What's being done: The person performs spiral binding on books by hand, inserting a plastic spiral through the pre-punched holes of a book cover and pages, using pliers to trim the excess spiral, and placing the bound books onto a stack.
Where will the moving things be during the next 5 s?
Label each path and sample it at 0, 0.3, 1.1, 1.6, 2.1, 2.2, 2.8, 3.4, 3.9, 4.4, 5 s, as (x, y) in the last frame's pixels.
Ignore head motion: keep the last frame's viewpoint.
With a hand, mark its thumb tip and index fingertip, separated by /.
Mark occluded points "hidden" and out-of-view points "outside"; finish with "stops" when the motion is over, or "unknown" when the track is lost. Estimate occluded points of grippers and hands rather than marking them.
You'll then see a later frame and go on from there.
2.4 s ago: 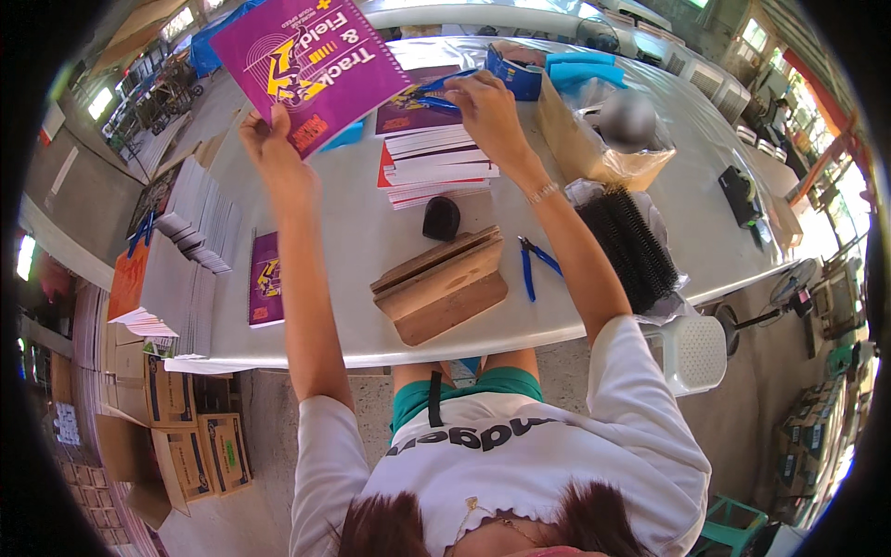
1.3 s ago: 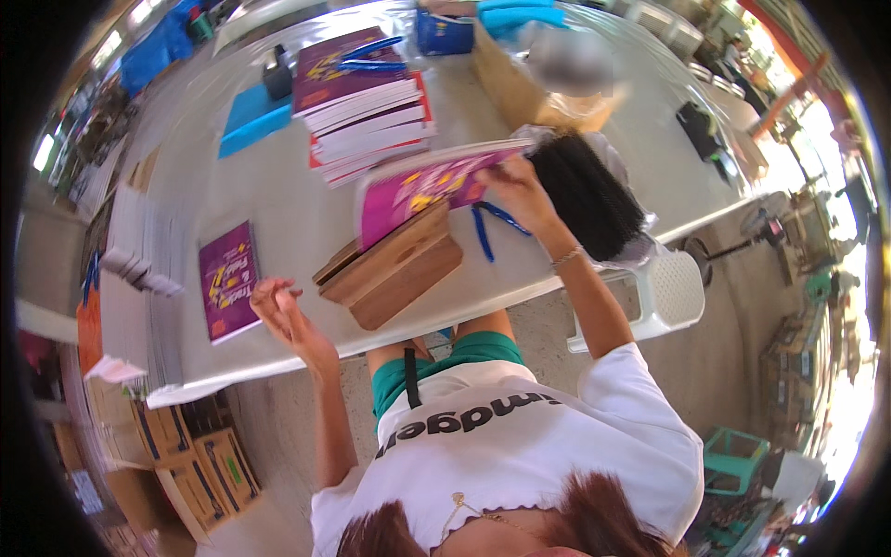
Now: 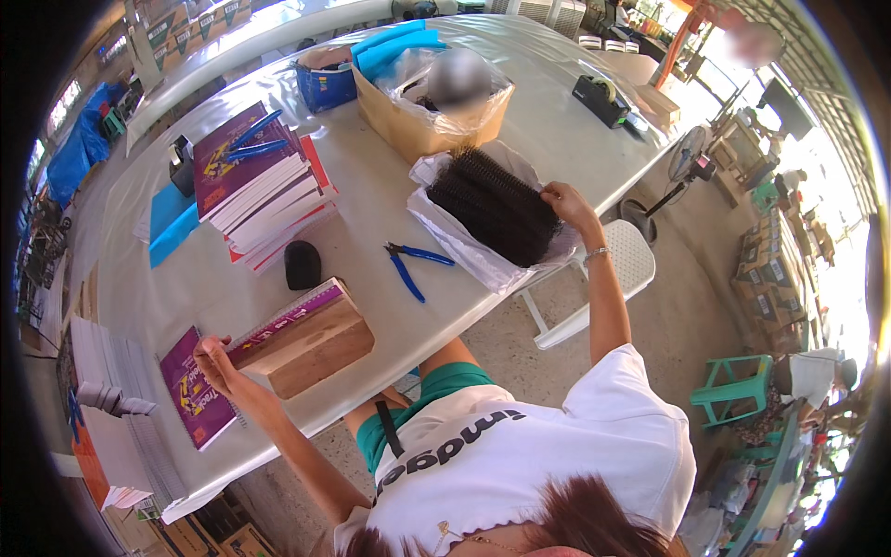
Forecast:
black spiral coil: hidden hidden hidden hidden (427, 193) (400, 234) (384, 253) (385, 253) (384, 253) (389, 261) (383, 279)
left hand: (207, 349)/(217, 337) (213, 343)/(218, 339) (316, 315)/(284, 310) (355, 285)/(319, 277) (339, 283)/(313, 282) (340, 285)/(316, 283) (341, 286)/(312, 279) (340, 285)/(314, 282) (344, 287)/(316, 286) (348, 292)/(316, 288) (326, 298)/(315, 282)
right hand: (542, 194)/(542, 192) (529, 177)/(530, 172) (484, 161)/(483, 155) (508, 145)/(492, 136) (409, 215)/(396, 205) (379, 250)/(373, 242) (356, 270)/(348, 257) (354, 271)/(343, 259) (351, 274)/(348, 259) (353, 287)/(346, 274) (334, 296)/(336, 282)

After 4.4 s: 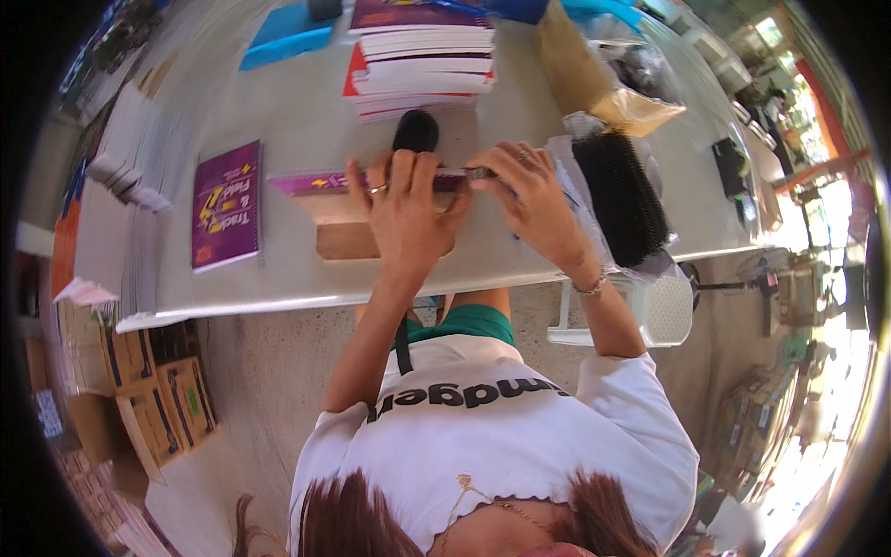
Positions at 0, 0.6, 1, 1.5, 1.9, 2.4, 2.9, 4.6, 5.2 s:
black spiral coil: (526, 180) (514, 193) (513, 199) (513, 199) (513, 199) (513, 199) (504, 212) (492, 186) (489, 173)
black mouse-shaped tool: (415, 132) (415, 132) (415, 132) (427, 139) (464, 137) (477, 159) (469, 170) (467, 144) (464, 119)
left hand: (461, 186)/(434, 162) (441, 178)/(438, 156) (451, 196)/(452, 175) (443, 190)/(439, 172) (448, 188)/(440, 174) (436, 184)/(411, 164) (425, 194)/(390, 179) (443, 189)/(404, 165) (428, 177)/(385, 150)
right hand: (478, 183)/(479, 166) (455, 180)/(466, 167) (449, 146)/(434, 119) (422, 180)/(408, 137) (458, 164)/(449, 116) (505, 148)/(450, 138) (480, 196)/(444, 166) (473, 163)/(448, 145) (457, 131)/(451, 116)

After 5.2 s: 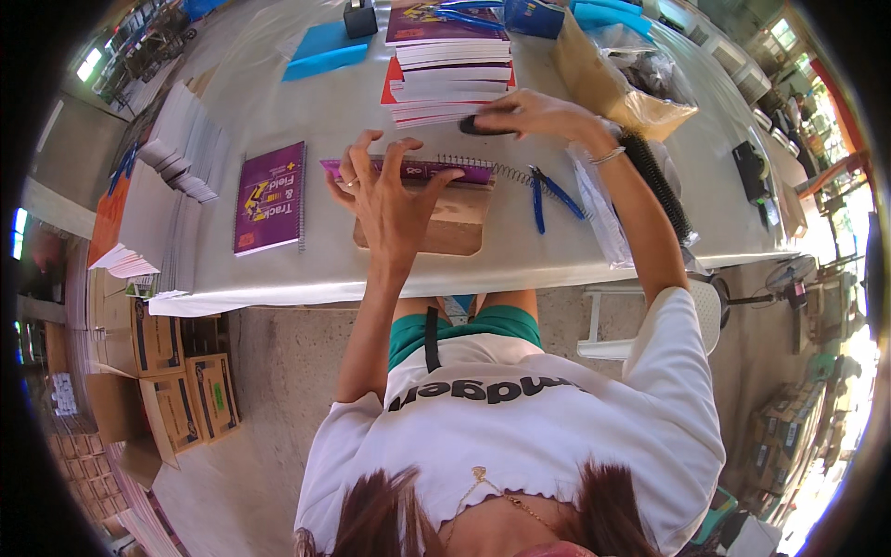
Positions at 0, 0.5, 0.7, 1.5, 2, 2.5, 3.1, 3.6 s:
black spiral coil: (511, 173) (495, 163) (493, 164) (501, 166) (485, 162) (465, 160) (450, 158) (453, 159)
black mouse-shaped tool: (487, 124) (465, 143) (457, 145) (453, 118) (438, 129) (448, 143) (422, 144) (403, 118)
left hand: (455, 174)/(417, 149) (445, 174)/(399, 158) (446, 174)/(402, 158) (419, 169)/(356, 138) (407, 172)/(359, 148) (388, 169)/(338, 139) (361, 169)/(341, 143) (361, 168)/(345, 141)
right hand: (480, 133)/(475, 123) (458, 149)/(455, 137) (452, 155)/(450, 145) (452, 109)/(437, 120) (433, 114)/(422, 135) (417, 143)/(424, 141) (408, 159)/(425, 147) (391, 121)/(411, 131)

